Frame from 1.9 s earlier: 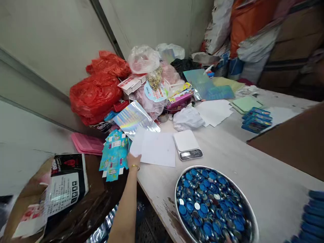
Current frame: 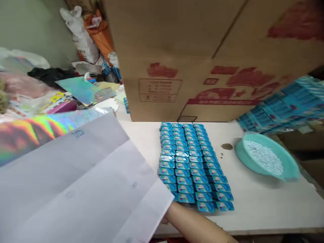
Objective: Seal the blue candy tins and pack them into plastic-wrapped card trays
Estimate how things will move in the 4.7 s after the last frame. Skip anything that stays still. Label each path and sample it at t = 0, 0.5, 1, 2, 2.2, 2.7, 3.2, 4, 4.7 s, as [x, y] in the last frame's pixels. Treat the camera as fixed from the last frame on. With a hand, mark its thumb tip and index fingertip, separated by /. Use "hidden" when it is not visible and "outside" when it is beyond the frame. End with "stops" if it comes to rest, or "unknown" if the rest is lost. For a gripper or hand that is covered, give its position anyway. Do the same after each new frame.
white-backed sticker sheet: hidden [138, 203] [126, 182] [236, 151] [256, 158] [237, 196] [208, 176] [209, 175] [212, 175]
full holographic sticker sheet: hidden outside [142, 165] [125, 170] stops
stack of holographic sticker sheets: hidden outside [142, 165] [125, 170] stops

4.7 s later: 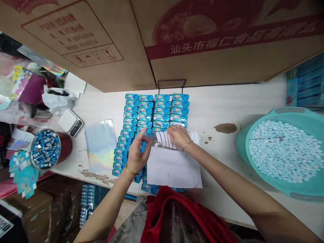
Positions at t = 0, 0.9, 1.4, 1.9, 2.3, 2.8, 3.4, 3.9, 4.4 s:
white-backed sticker sheet: [173, 162] [167, 156] stops
holographic sticker strip: [151, 138] [184, 111] [185, 102] [184, 100] [180, 100] stops
holographic sticker strip: hidden hidden hidden hidden hidden hidden [189, 86] [184, 91] [181, 92]
left hand: [151, 143]/[147, 128] [177, 110]/[173, 95] [178, 100]/[178, 85] [176, 99]/[175, 85] [176, 99]/[171, 82] [176, 99]/[171, 84] [185, 84]/[181, 87] [177, 91]/[177, 92] [176, 93]/[172, 86]
right hand: [167, 131]/[167, 135] [194, 108]/[194, 117] [193, 100]/[192, 107] [191, 98]/[190, 104] [191, 105]/[186, 101] [189, 116]/[185, 102] [198, 86]/[191, 95] [192, 91]/[191, 97] [188, 97]/[184, 95]

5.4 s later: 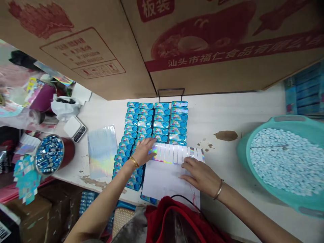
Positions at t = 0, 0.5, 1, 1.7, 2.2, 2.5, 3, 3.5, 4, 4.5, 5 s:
white-backed sticker sheet: [171, 172] [172, 176] [175, 174] [170, 175] [159, 169] stops
holographic sticker strip: hidden hidden hidden [154, 140] [145, 140] [160, 134] [182, 116] [182, 115] [179, 116] [182, 120] [182, 120]
left hand: [154, 152]/[157, 140] [154, 151]/[156, 149] [151, 166]/[151, 165] [147, 153]/[150, 141] [136, 140]/[121, 124] [151, 132]/[140, 115] [176, 114]/[171, 98] [175, 113]/[172, 97] [176, 114]/[163, 98] [182, 113]/[179, 116] [178, 119]/[177, 121]
right hand: [180, 175]/[182, 170] [159, 149]/[159, 152] [166, 144]/[165, 148] [157, 144]/[157, 148] [159, 140]/[149, 140] [161, 137]/[158, 136] [191, 114]/[190, 121] [190, 114]/[188, 119] [188, 122]/[184, 114] [205, 110]/[190, 117] [191, 119]/[193, 127]

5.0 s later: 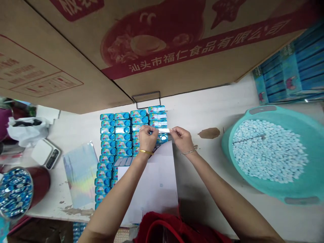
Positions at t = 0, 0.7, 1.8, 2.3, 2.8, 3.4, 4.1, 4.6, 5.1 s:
white-backed sticker sheet: [149, 186] [149, 186] [81, 219] outside [52, 242] hidden hidden hidden hidden
full holographic sticker sheet: [82, 174] [82, 174] [82, 174] [82, 174] [82, 174] [82, 174] [74, 197] [77, 195] outside
holographic sticker strip: [163, 130] [160, 132] [162, 142] stops
left hand: [157, 130]/[156, 133] [158, 131]/[149, 126] outside outside outside [75, 184]/[70, 185] [63, 194]/[68, 194] [65, 194]/[66, 189] outside
right hand: [170, 130]/[174, 137] [171, 136]/[166, 128] unknown

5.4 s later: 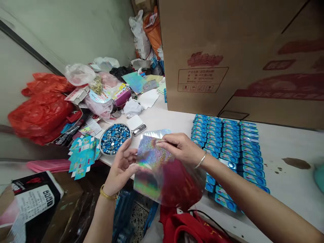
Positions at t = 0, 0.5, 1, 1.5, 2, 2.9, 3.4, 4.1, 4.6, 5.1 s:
full holographic sticker sheet: [167, 172] outside outside [234, 182] [219, 173] [215, 169] [217, 167] [216, 166] [215, 164] [214, 163]
left hand: [138, 164]/[133, 142] outside unknown
right hand: [158, 144]/[169, 152] outside unknown

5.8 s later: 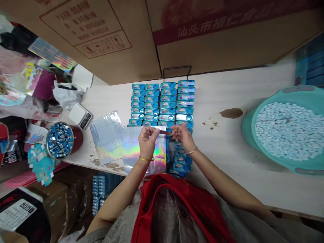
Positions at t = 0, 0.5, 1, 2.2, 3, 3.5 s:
full holographic sticker sheet: [145, 150] [145, 150] [145, 150] [143, 148] [145, 145] [146, 141]
holographic sticker strip: [165, 132] [188, 118] [189, 106] [185, 109] stops
holographic sticker strip: hidden hidden hidden hidden [160, 134] [185, 116]
left hand: [159, 130]/[155, 133] [182, 116]/[178, 119] [182, 106]/[182, 108] [159, 126]/[157, 128] [156, 134]/[153, 136] [178, 115]/[175, 117]
right hand: [181, 123]/[170, 129] [197, 117]/[196, 123] [197, 106]/[197, 111] [160, 127]/[161, 128] [166, 123]/[162, 124] [193, 114]/[193, 122]

